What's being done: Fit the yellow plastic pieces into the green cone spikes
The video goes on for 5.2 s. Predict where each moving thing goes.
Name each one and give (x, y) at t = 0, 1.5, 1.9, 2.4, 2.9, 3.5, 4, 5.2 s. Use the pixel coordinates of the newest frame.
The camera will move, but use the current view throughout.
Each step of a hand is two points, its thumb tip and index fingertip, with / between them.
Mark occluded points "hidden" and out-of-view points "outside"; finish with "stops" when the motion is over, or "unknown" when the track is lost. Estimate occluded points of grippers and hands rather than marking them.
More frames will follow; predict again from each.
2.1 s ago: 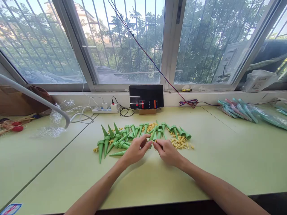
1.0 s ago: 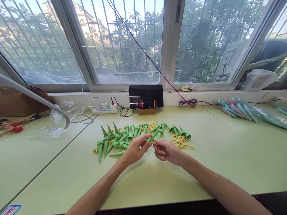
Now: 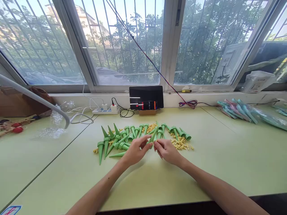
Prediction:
right hand: (153, 142)/(157, 152) (155, 140)/(160, 149) (155, 139)/(160, 147) (156, 140)/(161, 148) (156, 139)/(159, 149) (155, 140)/(157, 149) (155, 140)/(157, 149) (155, 144)/(161, 152)

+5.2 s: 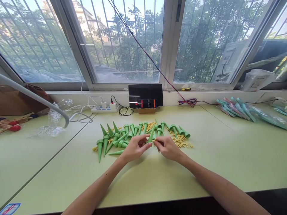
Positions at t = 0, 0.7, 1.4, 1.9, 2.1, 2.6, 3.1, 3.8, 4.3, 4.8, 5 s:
left hand: (152, 144)/(152, 138) (151, 141)/(154, 135) (151, 142)/(155, 135) (152, 142)/(153, 141) (151, 143)/(153, 137) (151, 141)/(154, 135) (149, 138)/(151, 133) (151, 140)/(150, 140) (149, 139)/(151, 139) (148, 135)/(148, 140) (147, 135)/(145, 144)
right hand: (154, 142)/(160, 150) (155, 140)/(157, 146) (153, 139)/(157, 147) (154, 143)/(160, 148) (154, 143)/(161, 148) (153, 141)/(156, 147) (155, 140)/(160, 146) (153, 142)/(160, 148) (154, 139)/(155, 145) (154, 138)/(159, 147) (154, 141)/(158, 148)

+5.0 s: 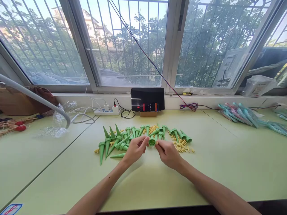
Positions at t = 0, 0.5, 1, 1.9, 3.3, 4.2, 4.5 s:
left hand: (149, 138)/(147, 148) (152, 143)/(151, 148) (151, 145)/(152, 144) (153, 146)/(155, 139) (153, 143)/(151, 149) (152, 143)/(152, 145) (149, 138)/(150, 139)

